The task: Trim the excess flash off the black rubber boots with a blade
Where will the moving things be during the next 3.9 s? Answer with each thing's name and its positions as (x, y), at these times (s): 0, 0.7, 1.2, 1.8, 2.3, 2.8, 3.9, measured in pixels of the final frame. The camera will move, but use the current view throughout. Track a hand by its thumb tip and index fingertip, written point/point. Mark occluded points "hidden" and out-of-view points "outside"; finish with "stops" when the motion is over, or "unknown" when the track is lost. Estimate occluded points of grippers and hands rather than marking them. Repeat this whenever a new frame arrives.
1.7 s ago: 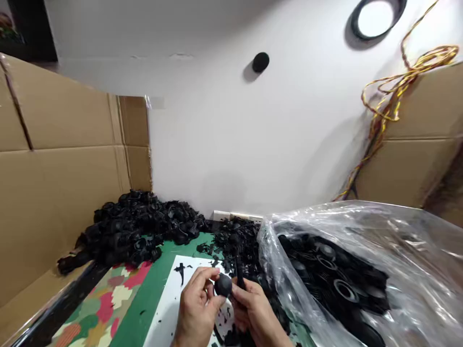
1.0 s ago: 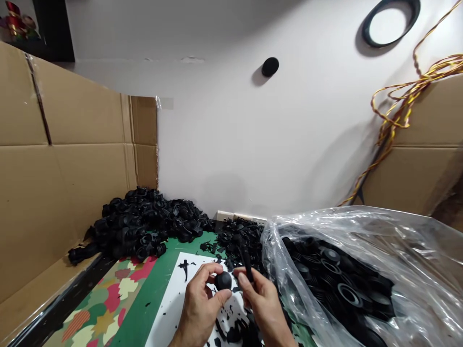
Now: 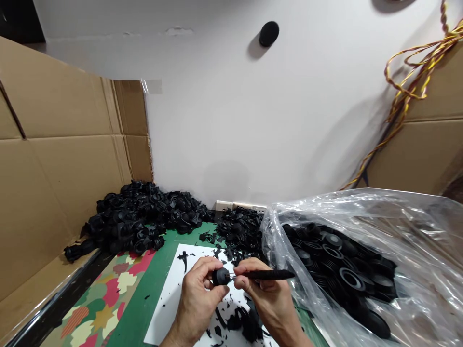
black-handled trimming blade: (265, 275) (275, 257) (241, 265) (270, 248) (269, 264) (260, 277) (274, 256)
right hand: (237, 274)/(237, 274) (256, 252)/(254, 260) (225, 270)/(225, 269) (252, 250)/(248, 258) (247, 264)/(241, 264) (236, 277)/(233, 276) (258, 253)/(253, 262)

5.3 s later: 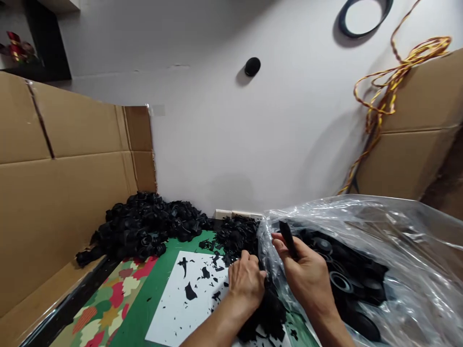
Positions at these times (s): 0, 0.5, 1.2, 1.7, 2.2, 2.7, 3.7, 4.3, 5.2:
black-handled trimming blade: (289, 241) (255, 252) (244, 259) (256, 260) (242, 257) (255, 257) (281, 257) (257, 272) (262, 265)
cluster of rubber boots joined by flash: (264, 310) (217, 290) (216, 277) (225, 279) (221, 281) (213, 283) (222, 277) (231, 283) (223, 282)
black rubber boot: hidden hidden hidden hidden (228, 273) (219, 266) (212, 264) (217, 267) (209, 263)
left hand: (263, 276)/(266, 272) (211, 255)/(204, 261) (216, 252)/(215, 255) (214, 258)/(211, 262) (233, 277)/(232, 257) (227, 270)/(224, 262) (216, 258)/(210, 269) (221, 263)/(214, 273) (208, 260)/(208, 264)
right hand: (277, 240)/(271, 237) (245, 251)/(242, 256) (236, 257)/(236, 274) (245, 256)/(247, 270) (236, 259)/(234, 277) unknown

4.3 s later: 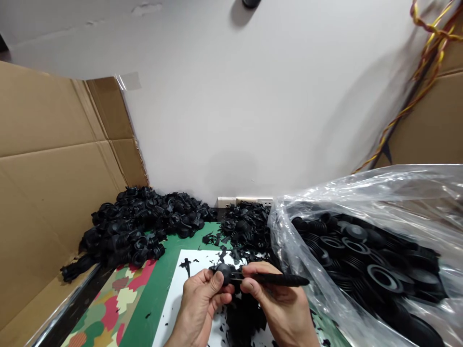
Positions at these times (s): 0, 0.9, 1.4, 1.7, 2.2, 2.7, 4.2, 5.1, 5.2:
black-handled trimming blade: (275, 280) (278, 267) (273, 282) (276, 263) (249, 279) (248, 270) (274, 249) (237, 291) (250, 271)
cluster of rubber boots joined by flash: (244, 310) (232, 303) (232, 308) (234, 303) (241, 318) (240, 324) (238, 305) (236, 318) (240, 311)
black rubber boot: (223, 274) (213, 267) (218, 271) (226, 274) (231, 284) (233, 281) (229, 284) (228, 277) (231, 281)
left hand: (227, 269)/(220, 281) (211, 263)/(211, 270) (218, 262)/(218, 271) (231, 277)/(220, 268) (236, 292)/(229, 273) (237, 292)/(240, 307) (235, 283)/(234, 292) (232, 286)/(233, 296) (235, 288)/(233, 294)
right hand: (246, 277)/(246, 272) (254, 265)/(253, 267) (247, 279)/(245, 276) (258, 265)/(251, 268) (243, 277)/(243, 295) (243, 273)/(244, 288) (265, 255)/(266, 265) (253, 292)/(242, 286) (259, 277)/(253, 276)

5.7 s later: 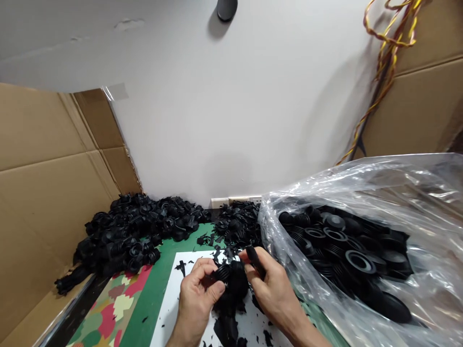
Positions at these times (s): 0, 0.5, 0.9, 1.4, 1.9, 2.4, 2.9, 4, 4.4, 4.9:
black-handled trimming blade: (256, 263) (241, 270) (238, 274) (224, 287) (221, 288) (209, 319) (250, 259) (277, 254) (262, 268) (259, 266)
cluster of rubber boots joined by flash: (230, 301) (230, 311) (230, 316) (230, 318) (230, 319) (220, 337) (238, 293) stops
black rubber boot: (222, 274) (222, 273) (220, 276) (217, 274) (220, 275) (202, 268) (201, 265) (215, 268) (216, 268) (220, 272)
left hand: (224, 280)/(222, 276) (219, 266)/(223, 261) (219, 265)/(222, 264) (227, 275)/(221, 268) (223, 270)/(221, 268) (206, 262)/(198, 258) (203, 261)/(201, 256) (216, 271)/(213, 257) (217, 272)/(215, 256) (224, 276)/(220, 260)
right hand: (248, 264)/(239, 262) (235, 277)/(225, 269) (232, 281)/(222, 273) (235, 277)/(226, 279) (238, 280)/(228, 280) (222, 302)/(216, 309) (257, 261)/(239, 246) (251, 253)/(245, 254) (237, 273)/(233, 268) (235, 270)/(233, 271)

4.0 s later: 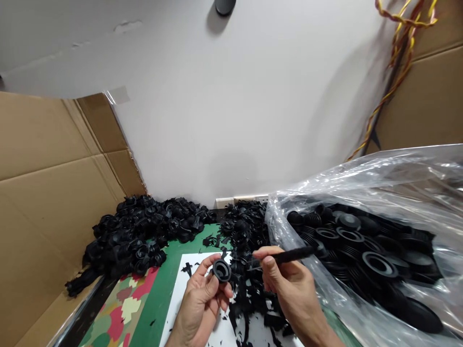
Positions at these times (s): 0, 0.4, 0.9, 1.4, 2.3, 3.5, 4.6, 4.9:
black-handled trimming blade: (286, 256) (270, 271) (268, 269) (276, 260) (272, 266) (262, 269) (253, 263) (254, 262)
left hand: (223, 274)/(219, 259) (223, 275)/(220, 258) (230, 280)/(227, 263) (219, 270)/(217, 254) (225, 273)/(223, 259) (215, 269)/(214, 254) (221, 272)/(220, 257) (221, 273)/(221, 258)
right hand: (259, 255)/(252, 255) (244, 277)/(240, 272) (242, 273)/(240, 274) (252, 260)/(252, 262) (245, 268)/(244, 276) (246, 269)/(240, 279) (245, 266)/(245, 276) (245, 265)/(245, 275)

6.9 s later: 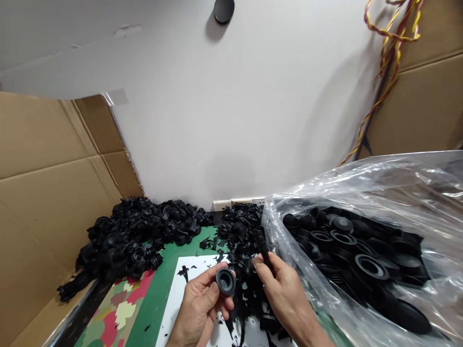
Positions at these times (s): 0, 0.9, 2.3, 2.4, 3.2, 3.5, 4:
right hand: (256, 258)/(254, 270) (249, 260)/(245, 265) (249, 258)/(246, 271) stops

